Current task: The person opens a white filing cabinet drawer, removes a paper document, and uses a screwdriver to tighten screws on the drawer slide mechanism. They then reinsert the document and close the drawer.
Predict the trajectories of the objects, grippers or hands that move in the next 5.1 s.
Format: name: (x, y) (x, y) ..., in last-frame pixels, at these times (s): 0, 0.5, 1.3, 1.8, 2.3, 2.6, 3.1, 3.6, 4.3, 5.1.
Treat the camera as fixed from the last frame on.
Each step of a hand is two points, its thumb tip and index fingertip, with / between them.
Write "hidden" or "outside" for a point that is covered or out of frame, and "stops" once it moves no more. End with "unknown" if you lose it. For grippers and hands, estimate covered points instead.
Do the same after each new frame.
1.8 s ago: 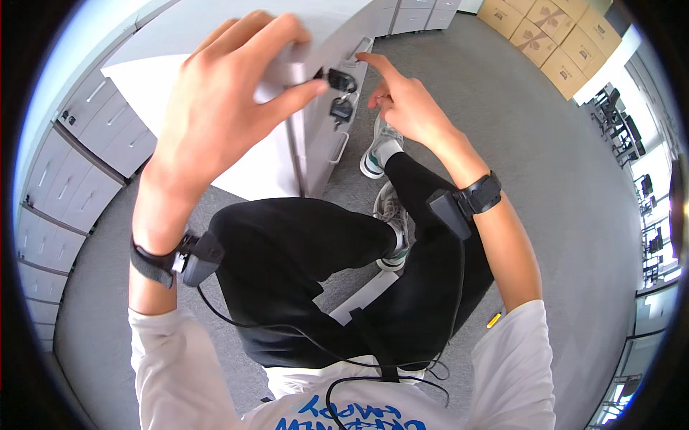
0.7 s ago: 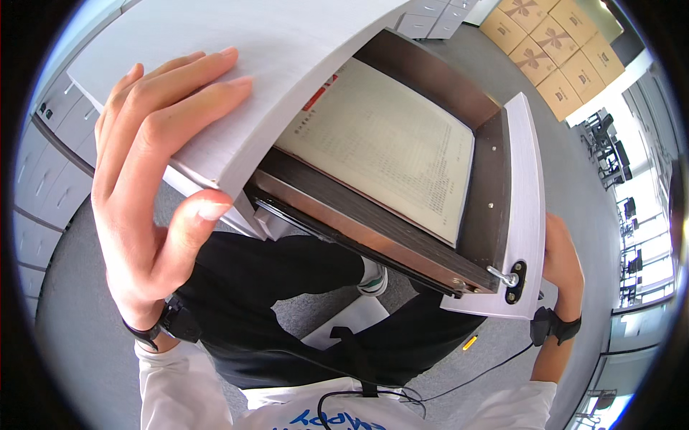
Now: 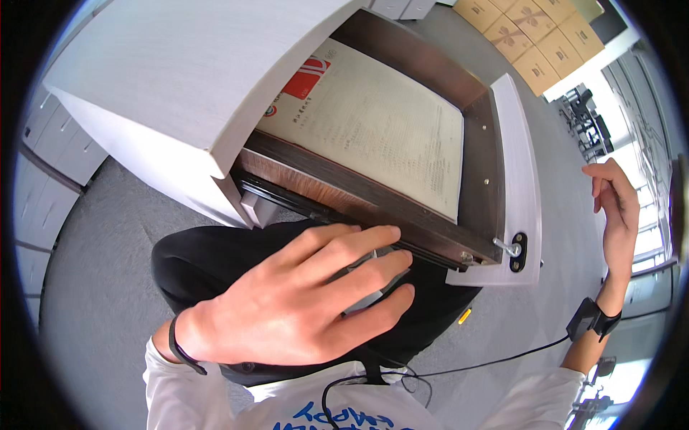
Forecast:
stack of printed paper forms: (371, 127) (371, 127) (371, 127) (371, 127) (371, 127) (371, 127) (371, 127) (371, 127) (358, 148) (356, 146)
left hand: (369, 314)/(397, 291) (289, 331)/(319, 323) (325, 326)/(347, 326) (286, 335)/(287, 323) (233, 303)/(240, 294) (251, 317)/(287, 308) (321, 403)/(352, 388) outside/(314, 428) (253, 409)/(289, 401) (245, 412)/(276, 402)
right hand: (601, 194)/(587, 177) (572, 363)/(567, 356) (448, 375)/(442, 362) (382, 365)/(373, 354) (412, 415)/(411, 412) (441, 425)/(430, 414) (540, 198)/(533, 187) (380, 115)/(412, 107) (391, 119)/(423, 106) (401, 118)/(413, 107)

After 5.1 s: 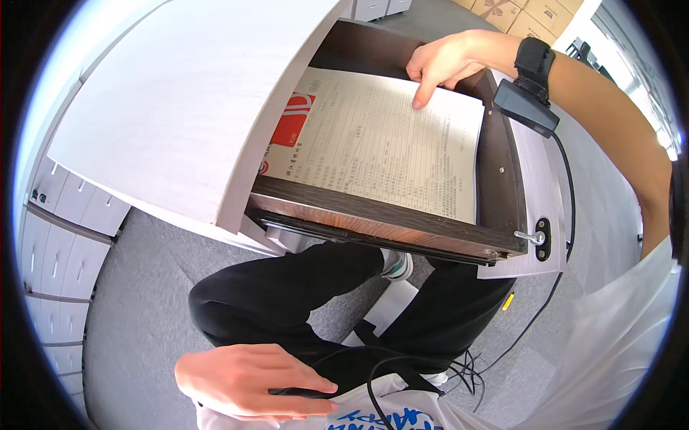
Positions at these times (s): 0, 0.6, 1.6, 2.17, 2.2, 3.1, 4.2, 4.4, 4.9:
stack of printed paper forms: (377, 145) (396, 135) (446, 103) (518, 100) (524, 97) (658, 207) (454, 356) (421, 343) (444, 332)
metal paper clip: hidden hidden hidden hidden hidden hidden (588, 313) (581, 315) (556, 322)
left hand: (304, 420)/(335, 406) (299, 411)/(330, 400) (297, 400)/(323, 398) (310, 416)/(335, 412) (313, 419)/(338, 415) unknown
right hand: (415, 109)/(424, 97) (402, 67)/(424, 75) (441, 7)/(449, 20) (545, 1)/(543, 5) (557, 2)/(554, 6) (635, 261)/(621, 234) (595, 307)/(588, 305) (558, 338)/(561, 339) (558, 322)/(568, 325)

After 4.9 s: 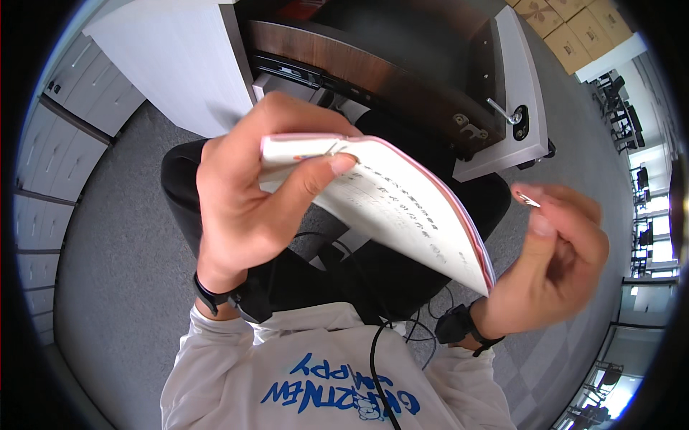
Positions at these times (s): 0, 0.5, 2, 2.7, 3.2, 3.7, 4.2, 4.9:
stack of printed paper forms: (388, 204) (380, 203) (406, 200) (318, 183) (310, 176) (327, 165) (330, 167) (463, 226)
metal paper clip: (527, 200) (487, 170) (478, 198) (486, 211) (483, 216) (486, 219) (484, 220) (476, 209)
left hand: (343, 164)/(344, 141) (340, 179)/(327, 149) (436, 216)/(446, 196) (439, 222)/(449, 207) (430, 226)/(447, 207) (439, 228)/(448, 210) (446, 223)/(455, 207) (446, 214)/(443, 197)
right hand: (532, 205)/(545, 204) (483, 176)/(497, 169) (493, 196)/(494, 173) (497, 205)/(500, 191) (496, 213)/(502, 196) (497, 218)/(499, 207) (496, 216)/(499, 214) (473, 214)/(492, 199)

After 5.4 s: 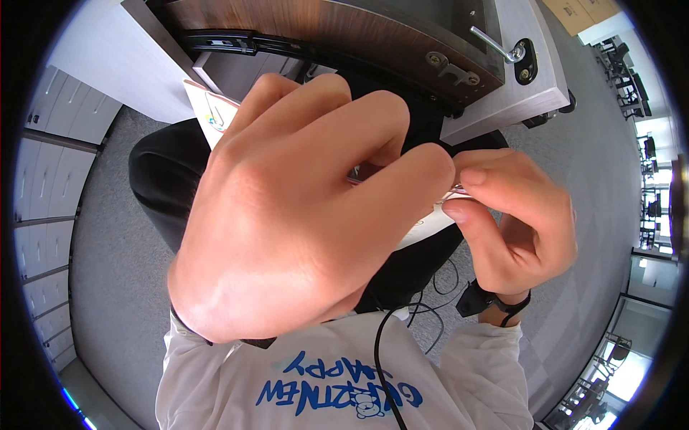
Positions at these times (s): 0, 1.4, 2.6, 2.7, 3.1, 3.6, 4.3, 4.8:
stack of printed paper forms: (425, 224) (204, 152) outside outside outside outside stops
right hand: (445, 193)/(467, 174) (437, 208)/(443, 196) unknown

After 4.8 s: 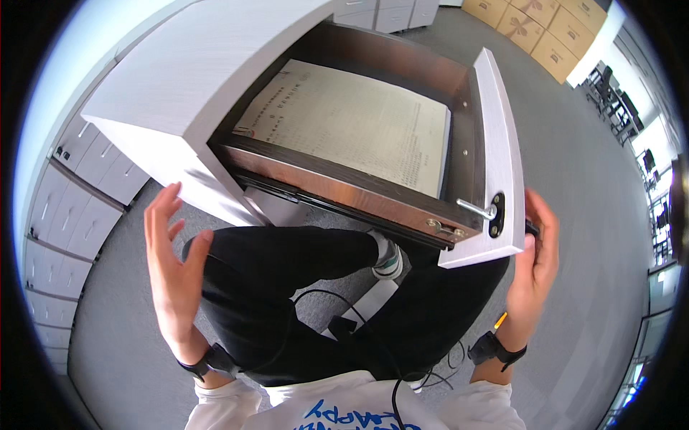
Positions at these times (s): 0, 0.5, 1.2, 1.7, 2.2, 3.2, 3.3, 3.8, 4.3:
white-fronted wooden drawer: (371, 145) (402, 171) (370, 140) (351, 158) (346, 123) (335, 146) stops
black and yellow screwdriver: hidden (480, 195) (480, 195) (480, 195) (480, 195) hidden hidden (506, 240) (482, 263)
left hand: (201, 235)/(178, 184) (180, 83)/(193, 49) (163, 117)/(170, 81) (164, 138)/(168, 96) (157, 158)/(140, 115) (134, 197)/(103, 150) (132, 194)/(103, 153) (160, 235)/(147, 208) (394, 214)/(393, 194)
right hand: (521, 237)/(533, 194) (436, 276)/(530, 258) (430, 261)/(475, 225) (409, 255)/(438, 224) (445, 195)/(448, 188) (478, 219)/(472, 207) (480, 219)/(476, 212) (520, 248)/(524, 241) (514, 342)/(535, 311)

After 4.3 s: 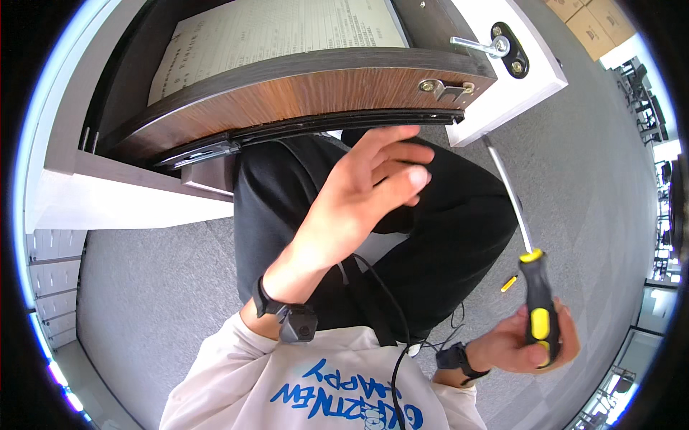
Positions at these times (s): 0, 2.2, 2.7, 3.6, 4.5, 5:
black and yellow screwdriver: (532, 261) (455, 244) (447, 245) (455, 238) (459, 247) (444, 247)
left hand: (420, 170)/(415, 136) (443, 150)/(456, 184) (466, 198)/(447, 236) (466, 263)/(461, 249) (478, 285)/(469, 266) (470, 291)/(464, 263)
right hand: (540, 352)/(564, 311) (422, 342)/(473, 326) (396, 324)/(448, 330) (475, 329)/(483, 285) (471, 351)/(476, 300) (407, 329)/(421, 333)

